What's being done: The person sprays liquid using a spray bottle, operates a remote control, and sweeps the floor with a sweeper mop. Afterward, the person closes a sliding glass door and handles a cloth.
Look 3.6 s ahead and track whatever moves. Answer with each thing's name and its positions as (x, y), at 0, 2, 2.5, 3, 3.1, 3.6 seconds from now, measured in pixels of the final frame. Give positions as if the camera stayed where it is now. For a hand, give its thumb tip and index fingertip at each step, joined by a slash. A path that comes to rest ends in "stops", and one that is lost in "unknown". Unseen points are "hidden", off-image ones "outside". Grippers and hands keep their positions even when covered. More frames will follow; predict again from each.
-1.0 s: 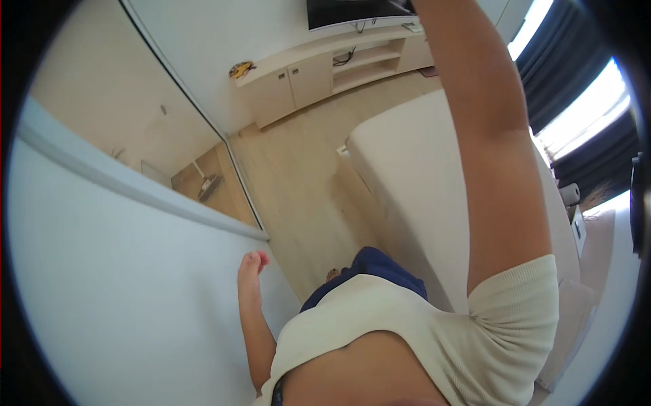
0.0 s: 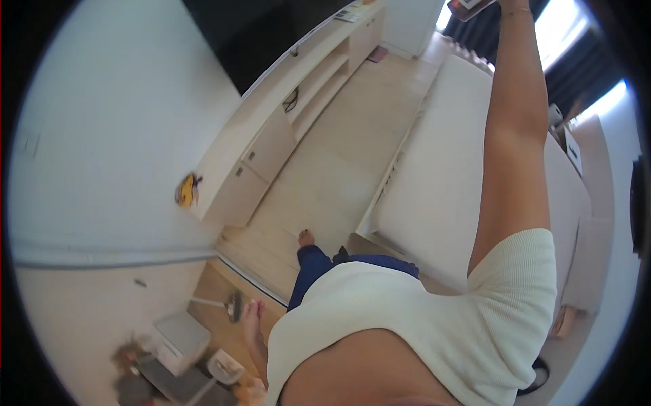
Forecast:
brown spray bottle with black trigger: (472, 6) (531, 14) (555, 48) (571, 77) (586, 81) (613, 108)
left hand: (242, 287)/(249, 290) (417, 12)/(414, 14) unknown
right hand: outside outside/(540, 4) unknown

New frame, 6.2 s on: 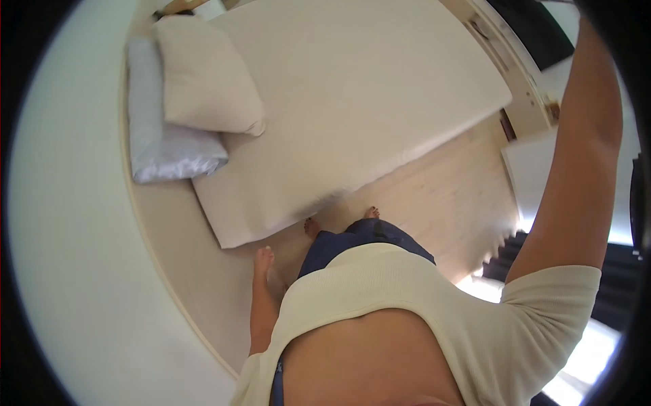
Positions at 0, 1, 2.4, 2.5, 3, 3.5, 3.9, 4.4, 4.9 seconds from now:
brown spray bottle with black trigger: hidden hidden (615, 236) (613, 241) (582, 145) (571, 113) (567, 95) (560, 68) (545, 59)
left hand: (268, 247)/(272, 251) (430, 171)/(422, 170) (508, 143)/(503, 142) (512, 143)/(507, 142) (526, 140)/(521, 140) (498, 128)/(495, 130) (514, 86)/(510, 86) (554, 91)/(553, 91) (538, 64)/(531, 58)

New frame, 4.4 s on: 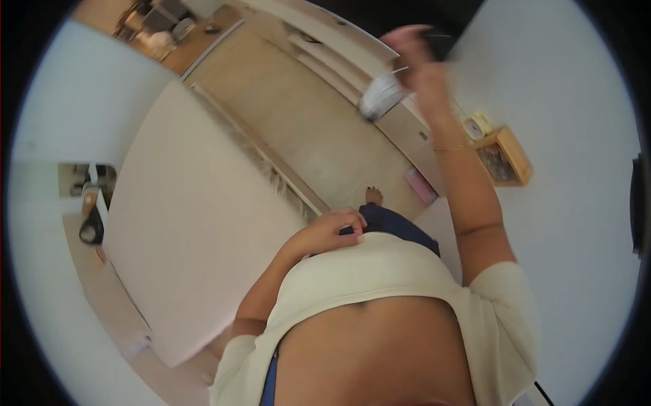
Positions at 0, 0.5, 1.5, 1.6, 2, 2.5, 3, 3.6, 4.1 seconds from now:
brown spray bottle with black trigger: (390, 89) (331, 78) (301, 63) (301, 63) (310, 62) (315, 66) (297, 55) (298, 56) (319, 51)
white remote control: (421, 92) (421, 92) (421, 92) (421, 92) (419, 92) (419, 106) (429, 135) hidden hidden
left hand: (358, 243)/(358, 238) (312, 128)/(292, 116) (304, 72)/(307, 64) (306, 71)/(308, 63) (314, 71)/(317, 62) (313, 77)/(323, 68) (297, 66)/(307, 58) (294, 67)/(307, 57) (305, 67)/(303, 62)
right hand: (402, 44)/(394, 46) (297, 51)/(309, 50) (407, 98)/(416, 95) (406, 97)/(416, 93) (403, 95)/(415, 94) (404, 108)/(415, 111) (421, 115)/(427, 129) unknown

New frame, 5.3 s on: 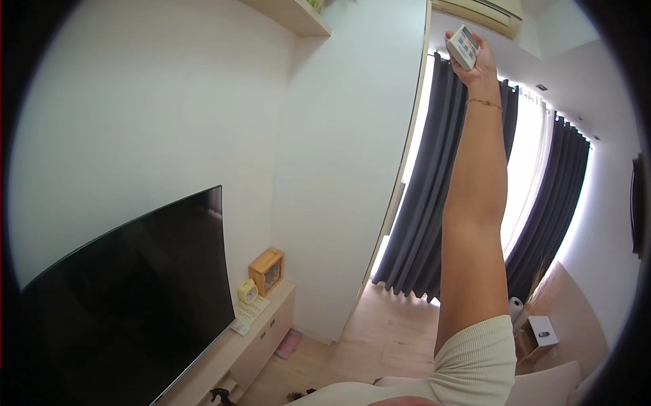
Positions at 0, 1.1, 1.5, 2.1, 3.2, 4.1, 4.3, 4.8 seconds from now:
brown spray bottle with black trigger: (223, 398) outside outside outside outside outside outside hidden
white remote control: (463, 48) (244, 318) (233, 315) (229, 301) (229, 301) hidden hidden hidden
left hand: outside/(231, 405) outside outside outside outside outside outside unknown
right hand: (472, 35)/(453, 34) (246, 341)/(246, 340) (235, 343)/(240, 339) (235, 337)/(240, 336) (223, 382)/(217, 385) outside unknown

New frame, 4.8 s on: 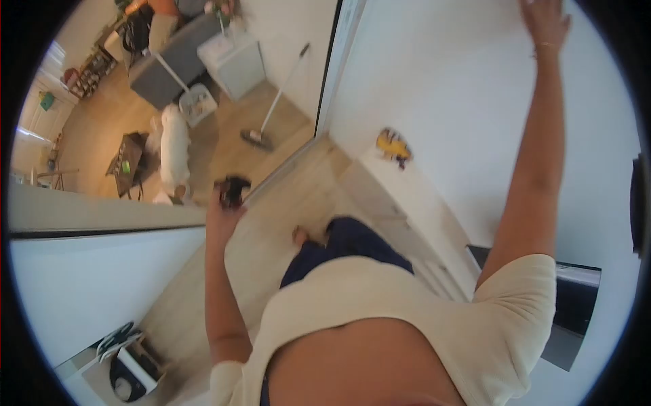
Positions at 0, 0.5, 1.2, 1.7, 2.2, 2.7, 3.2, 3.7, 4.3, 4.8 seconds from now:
brown spray bottle with black trigger: (231, 195) (277, 144) (361, 40) (352, 39) (322, 55) (304, 64) (284, 69) (264, 46) (242, 30) (239, 36)
yellow and purple patterned cloth: (393, 146) (393, 146) (391, 137) (391, 139) (394, 138) (342, 101) (321, 59) (289, 43) (254, 29) (248, 35)
white-framed sliding glass door: (183, 101) (183, 101) (245, 19) (244, 23) (195, 56) (170, 80) (170, 80) (170, 151) (165, 145) (172, 160)
left hand: (246, 207)/(231, 187) (288, 156)/(277, 137) (351, 41)/(352, 30) (344, 42)/(344, 30) (315, 62)/(313, 45) (320, 67)/(302, 64) (288, 80)/(274, 64) (225, 146)/(215, 153) (202, 148)/(201, 165) (201, 155)/(205, 171)

